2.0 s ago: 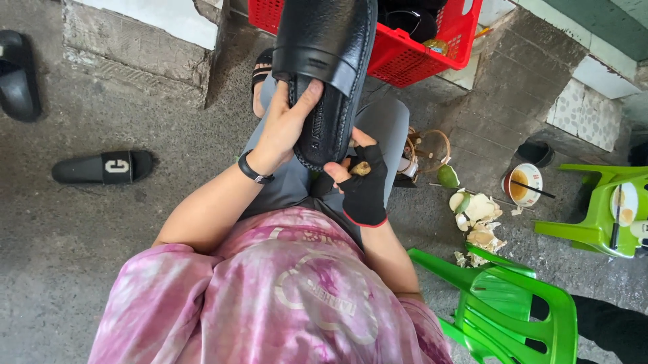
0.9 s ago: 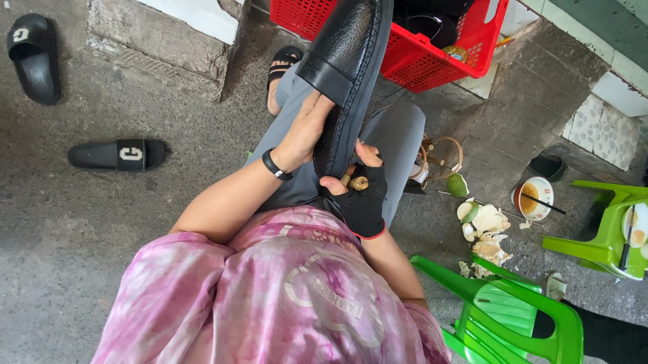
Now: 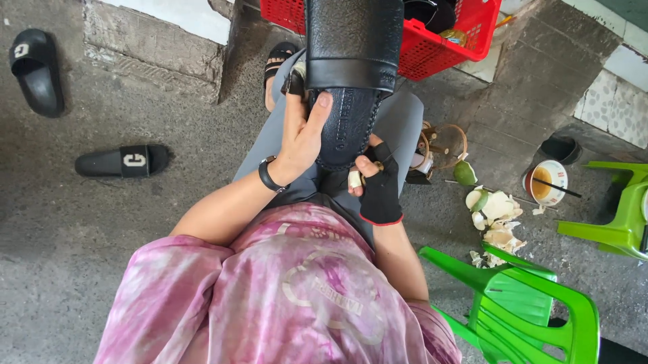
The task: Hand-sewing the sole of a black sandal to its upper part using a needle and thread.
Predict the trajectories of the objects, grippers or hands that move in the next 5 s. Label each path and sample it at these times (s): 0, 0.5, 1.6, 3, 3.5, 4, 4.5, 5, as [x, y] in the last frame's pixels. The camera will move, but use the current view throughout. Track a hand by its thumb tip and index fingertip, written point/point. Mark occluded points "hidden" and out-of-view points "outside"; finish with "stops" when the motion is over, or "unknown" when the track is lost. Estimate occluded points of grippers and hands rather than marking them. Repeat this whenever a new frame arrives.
black leather slide sandal: [350, 71] [356, 75] [344, 74] [353, 79] [344, 89] [326, 84] [336, 90] [332, 89]
wooden-handled sewing awl: [378, 167] [368, 178] [371, 180] [369, 172] [370, 175] [389, 191] [366, 180] [362, 182]
left hand: [320, 96]/[310, 65] [323, 97]/[317, 64] [306, 85]/[314, 68] [332, 116]/[304, 71] [346, 130]/[321, 85] [323, 109]/[303, 77] [333, 122]/[315, 85] [329, 126]/[309, 85]
right hand: [364, 159]/[366, 138] [371, 157]/[366, 139] [341, 173]/[362, 144] [344, 170]/[345, 149] [344, 169]/[340, 171] [381, 191]/[379, 177] [369, 182]/[361, 158] [364, 187]/[359, 160]

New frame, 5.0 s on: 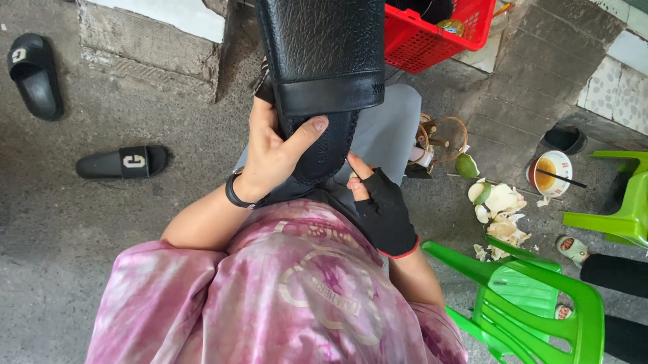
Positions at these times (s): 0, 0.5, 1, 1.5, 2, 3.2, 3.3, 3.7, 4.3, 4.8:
black leather slide sandal: [322, 83] [332, 81] [339, 78] [336, 76] [313, 80] [319, 71] [314, 72] [307, 80] [303, 81] [315, 88]
wooden-handled sewing awl: [356, 177] [361, 180] [367, 185] [389, 186] [379, 159] [367, 159] [365, 162] [347, 170] [360, 170] [356, 178]
left hand: [320, 120]/[298, 80] [321, 117]/[306, 80] [328, 111]/[311, 70] [328, 111]/[316, 77] [327, 133]/[283, 85] [239, 88]/[294, 49] [245, 90]/[289, 45] [283, 120]/[299, 61] [292, 123]/[311, 77] [294, 121]/[298, 62]
right hand: [359, 182]/[353, 155] [364, 178]/[351, 155] [369, 184]/[351, 160] [370, 184]/[373, 155] [368, 135]/[366, 126] [346, 156]/[359, 125] [343, 159]/[359, 127] [327, 178]/[342, 142] [361, 169]/[348, 147] [362, 176]/[338, 155]

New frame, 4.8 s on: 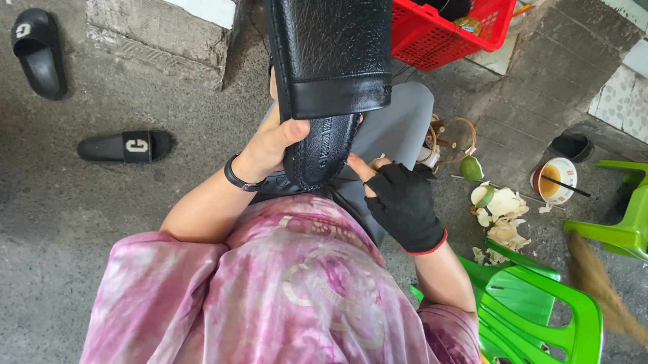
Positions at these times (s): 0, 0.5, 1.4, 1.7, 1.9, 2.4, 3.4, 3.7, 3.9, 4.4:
black leather slide sandal: [329, 83] [338, 87] [357, 92] [360, 91] [358, 87] [351, 85] [360, 90] [352, 89] [324, 77] [310, 64]
wooden-handled sewing awl: [364, 178] [361, 186] [363, 196] [363, 201] [353, 226] [371, 191] [364, 181] [367, 185] [381, 182] [360, 185]
left hand: [305, 117]/[313, 55] [306, 113]/[332, 78] [333, 125]/[344, 100] [319, 96]/[360, 106] [333, 103]/[345, 94] [329, 106]/[353, 84] [340, 148]/[346, 109] [329, 142]/[337, 105] [297, 114]/[328, 100] [313, 86]/[321, 76]
right hand: [370, 176]/[348, 153] [371, 187]/[343, 165] [372, 194]/[345, 176] [367, 203]/[344, 184] [358, 234]/[333, 212] [377, 190]/[359, 170] [370, 187]/[354, 161] [375, 189]/[357, 162] [378, 186]/[373, 160] [329, 170]/[358, 149]

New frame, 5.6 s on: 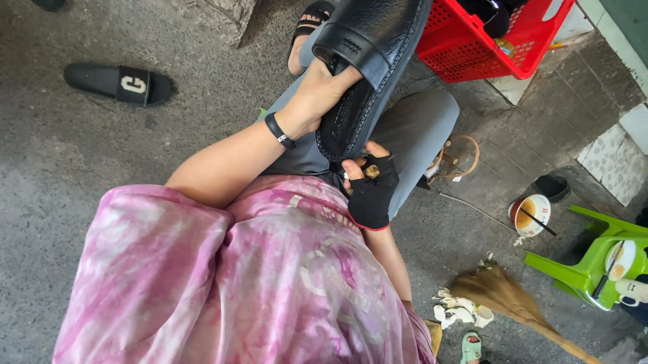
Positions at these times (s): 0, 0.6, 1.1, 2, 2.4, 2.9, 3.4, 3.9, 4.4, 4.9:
black leather slide sandal: [370, 63] [388, 66] [401, 71] [404, 71] [407, 75] [415, 79] [421, 83] [409, 76] [415, 75] [421, 69]
wooden-handled sewing awl: [372, 171] [379, 173] [381, 177] [375, 165] [379, 174] [378, 175] [381, 177] [385, 184] [393, 196] [397, 197]
left hand: [366, 64]/[362, 51] [377, 79]/[359, 42] [385, 90]/[362, 37] [385, 97]/[366, 31] [383, 95]/[368, 23] [386, 104]/[375, 30] [386, 105]/[372, 19] [372, 97]/[357, 20] [379, 98]/[368, 33] [389, 99]/[380, 38]
right hand: [347, 163]/[366, 147] [360, 166]/[368, 145] [364, 173]/[374, 152] [378, 169]/[381, 147] [381, 179]/[379, 155] [379, 177]/[374, 155] [383, 178]/[385, 152] [380, 189]/[390, 169] [389, 191]/[391, 176] [392, 191]/[389, 173]

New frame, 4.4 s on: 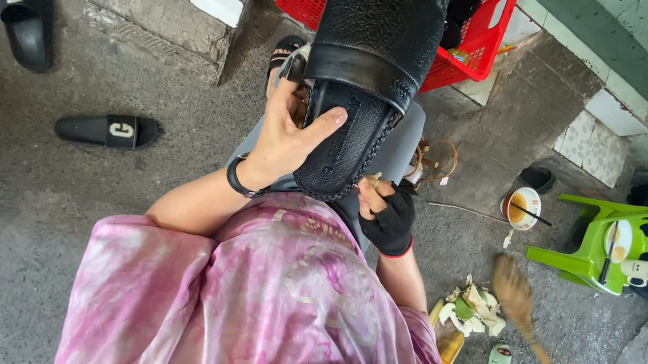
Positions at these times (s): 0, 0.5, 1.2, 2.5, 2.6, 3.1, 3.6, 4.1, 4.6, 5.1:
black leather slide sandal: [362, 86] [367, 80] [365, 83] [362, 78] [357, 76] [371, 82] [364, 82] [365, 91] [362, 91] [385, 97]
left hand: [335, 109]/[315, 56] [345, 109]/[327, 59] [344, 115]/[307, 45] [343, 108]/[318, 51] [342, 111]/[317, 56] [340, 108]/[338, 78] [338, 106]/[330, 67] [339, 121]/[323, 60] [339, 123]/[320, 65] [360, 140]/[342, 65]
right hand: [363, 194]/[361, 179] [364, 193]/[357, 176] [365, 193]/[360, 177] [368, 196]/[366, 177] [375, 196]/[373, 174] [364, 201]/[364, 182] [362, 193]/[362, 174] [368, 201]/[359, 183] [360, 202]/[359, 181] [353, 198]/[366, 186]

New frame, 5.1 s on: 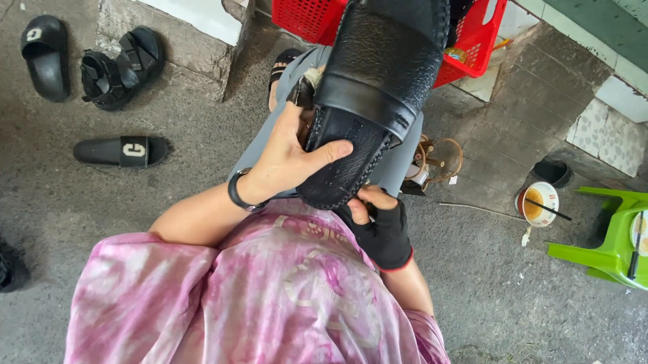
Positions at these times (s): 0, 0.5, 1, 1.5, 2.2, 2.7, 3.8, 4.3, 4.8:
black leather slide sandal: [370, 99] [365, 88] [367, 89] [183, 20] [316, 58] [318, 59] [318, 61] [338, 72] [338, 82]
wooden-handled sewing awl: [367, 205] [365, 220] [361, 201] [450, 221] [351, 150] [370, 169] [440, 163] [364, 190] [369, 171]
left hand: [349, 142]/[326, 71] [333, 131]/[313, 84] [338, 128]/[324, 90] outside/[172, 10] [300, 60]/[314, 76] [303, 66]/[303, 84] [305, 68]/[313, 71] [316, 86]/[320, 84] [325, 94]/[305, 66]
right hand: [351, 200]/[363, 187] [348, 215]/[361, 210] [350, 198]/[351, 178] [460, 221]/[446, 224] [329, 142]/[328, 126] [362, 162]/[358, 168] [430, 142]/[441, 137] [338, 171]/[341, 162] [352, 161]/[355, 152]

